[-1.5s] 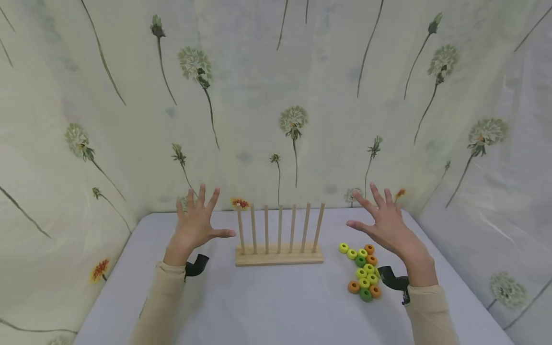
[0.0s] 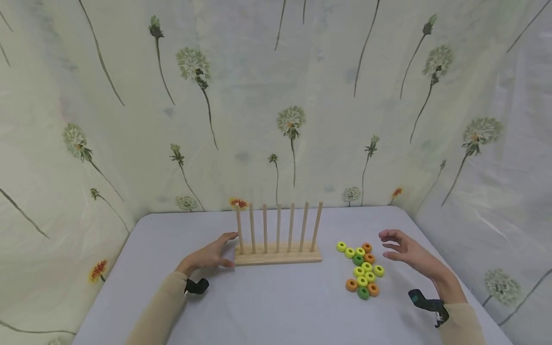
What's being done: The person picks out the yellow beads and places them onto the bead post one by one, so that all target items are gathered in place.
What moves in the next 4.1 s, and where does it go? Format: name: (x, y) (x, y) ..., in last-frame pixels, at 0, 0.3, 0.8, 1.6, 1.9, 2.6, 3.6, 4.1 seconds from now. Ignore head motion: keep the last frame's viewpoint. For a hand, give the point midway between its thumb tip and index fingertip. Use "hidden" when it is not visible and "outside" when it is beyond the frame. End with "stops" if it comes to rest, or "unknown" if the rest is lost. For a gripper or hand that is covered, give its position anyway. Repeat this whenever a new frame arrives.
yellow bead: (379, 270) (379, 270) (379, 270) (378, 270) (378, 270) (382, 267) (353, 256) (339, 252)
right hand: (387, 241) (388, 251) (387, 259) (382, 266) (383, 267) (385, 263) (359, 252) (346, 250)

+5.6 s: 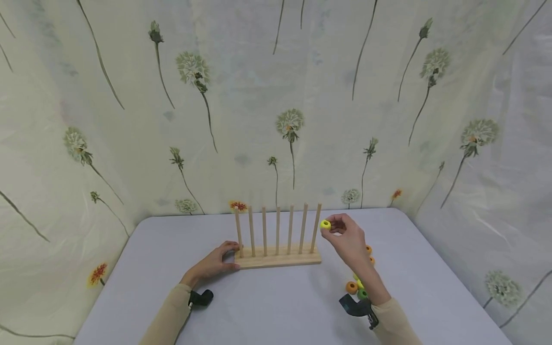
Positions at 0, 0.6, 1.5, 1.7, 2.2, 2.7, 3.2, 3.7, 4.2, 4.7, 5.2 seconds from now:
yellow bead: (325, 225) (316, 204) (310, 200) (307, 200) (306, 200) (306, 201) (301, 251) stops
right hand: (334, 223) (324, 205) (318, 199) (316, 200) (315, 200) (314, 201) (315, 200) (315, 200) (316, 201) (320, 206) (327, 224)

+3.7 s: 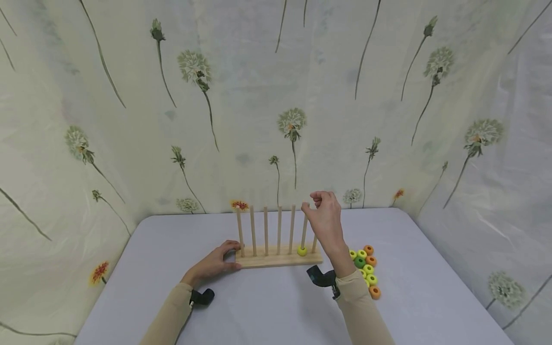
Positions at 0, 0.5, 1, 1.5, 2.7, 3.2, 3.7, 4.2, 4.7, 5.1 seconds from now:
right hand: (317, 200) (318, 201) (322, 206) (329, 224) (378, 263) (381, 270) (380, 274) stops

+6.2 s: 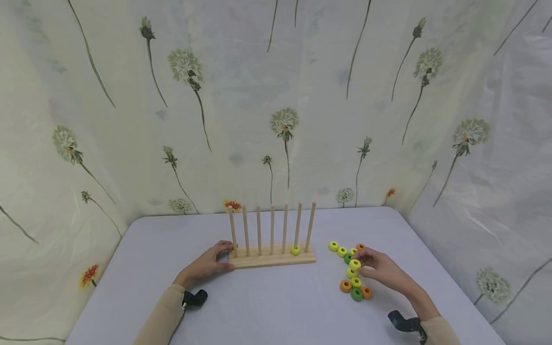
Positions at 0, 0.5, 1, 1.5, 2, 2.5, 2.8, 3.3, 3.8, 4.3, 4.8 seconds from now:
yellow bead: (354, 265) (337, 256) (317, 240) (308, 231) (311, 220) (309, 221) (307, 219) (304, 208) (303, 201) (301, 199) (299, 217)
right hand: (361, 261) (344, 253) (325, 239) (318, 229) (320, 219) (318, 220) (316, 218) (313, 207) (312, 200) stops

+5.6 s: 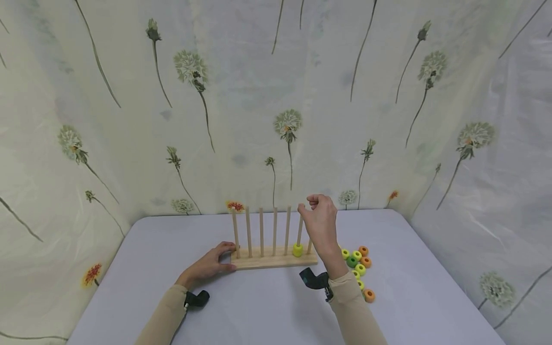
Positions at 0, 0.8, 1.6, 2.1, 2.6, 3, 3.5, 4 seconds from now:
right hand: (312, 202) (312, 206) (317, 217) (333, 240) (356, 260) (368, 270) (367, 276) (366, 280)

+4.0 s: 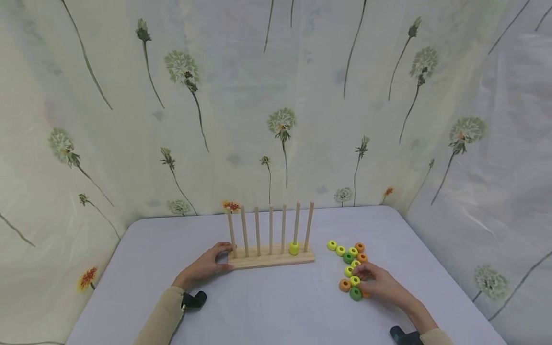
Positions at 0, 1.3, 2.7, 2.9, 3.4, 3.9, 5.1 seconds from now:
yellow bead: (354, 280) (354, 261) (307, 242) (302, 240) (306, 229) (306, 227) (302, 203)
right hand: (362, 276) (361, 257) (317, 239) (312, 238) (316, 227) (316, 225) (310, 201)

